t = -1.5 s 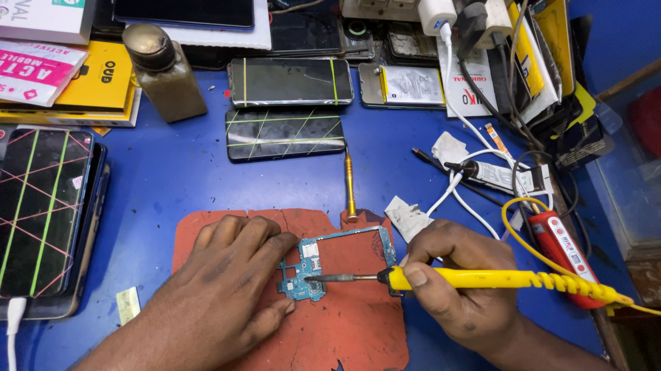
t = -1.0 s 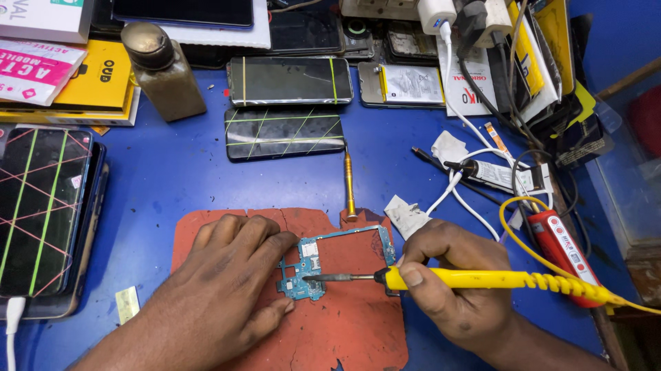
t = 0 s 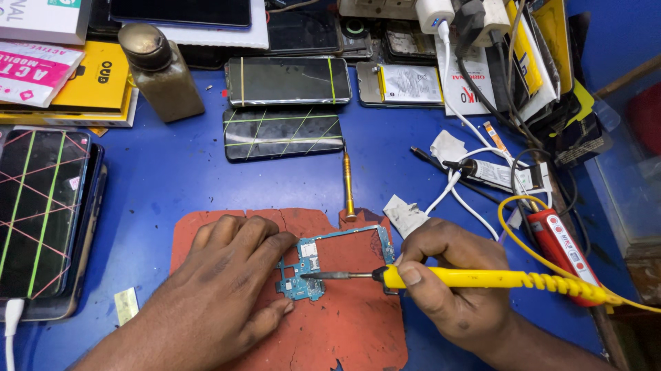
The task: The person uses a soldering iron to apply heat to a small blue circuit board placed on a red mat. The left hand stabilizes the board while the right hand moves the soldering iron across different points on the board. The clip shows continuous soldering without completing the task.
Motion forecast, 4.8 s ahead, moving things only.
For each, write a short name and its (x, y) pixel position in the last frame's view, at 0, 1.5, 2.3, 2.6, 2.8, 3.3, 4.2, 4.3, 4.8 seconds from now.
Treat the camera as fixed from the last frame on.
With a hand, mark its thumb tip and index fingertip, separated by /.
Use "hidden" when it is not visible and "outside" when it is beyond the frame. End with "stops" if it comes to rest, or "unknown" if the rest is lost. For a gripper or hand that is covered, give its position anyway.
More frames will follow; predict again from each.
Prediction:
yellow soldering iron: (466, 278) (464, 286) (468, 281) (470, 282) (481, 280) (481, 283) (475, 285) stops
right hand: (406, 266)/(411, 267) (407, 274)/(413, 272) (410, 267)/(416, 268) (416, 266)/(420, 268) (425, 264)/(429, 267) (426, 266)/(429, 268) (419, 269)/(423, 271) stops

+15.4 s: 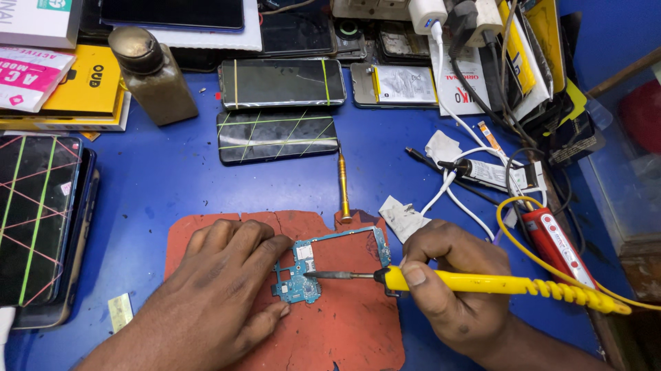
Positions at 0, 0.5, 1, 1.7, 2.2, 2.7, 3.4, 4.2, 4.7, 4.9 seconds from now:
right hand: (411, 266)/(416, 266) (408, 271)/(411, 271) (408, 271)/(413, 271) (404, 269)/(410, 270) (404, 271)/(409, 271) (400, 273)/(405, 274) (402, 275)/(408, 274) (410, 271)/(414, 273) (417, 270)/(420, 271) (415, 269)/(419, 271)

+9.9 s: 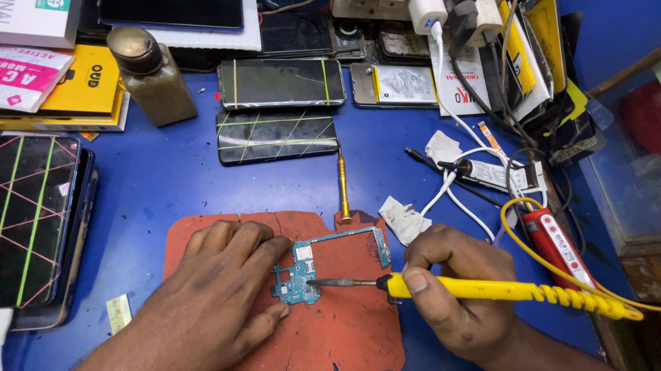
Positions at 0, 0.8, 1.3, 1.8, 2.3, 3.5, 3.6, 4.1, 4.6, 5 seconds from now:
right hand: (413, 272)/(416, 274) (419, 271)/(423, 272) (422, 269)/(426, 271) (422, 271)/(427, 273) (426, 271)/(429, 274) (422, 276)/(423, 277) (422, 276)/(423, 277) (423, 275)/(424, 275) (421, 278)/(422, 279) (418, 278)/(422, 281)

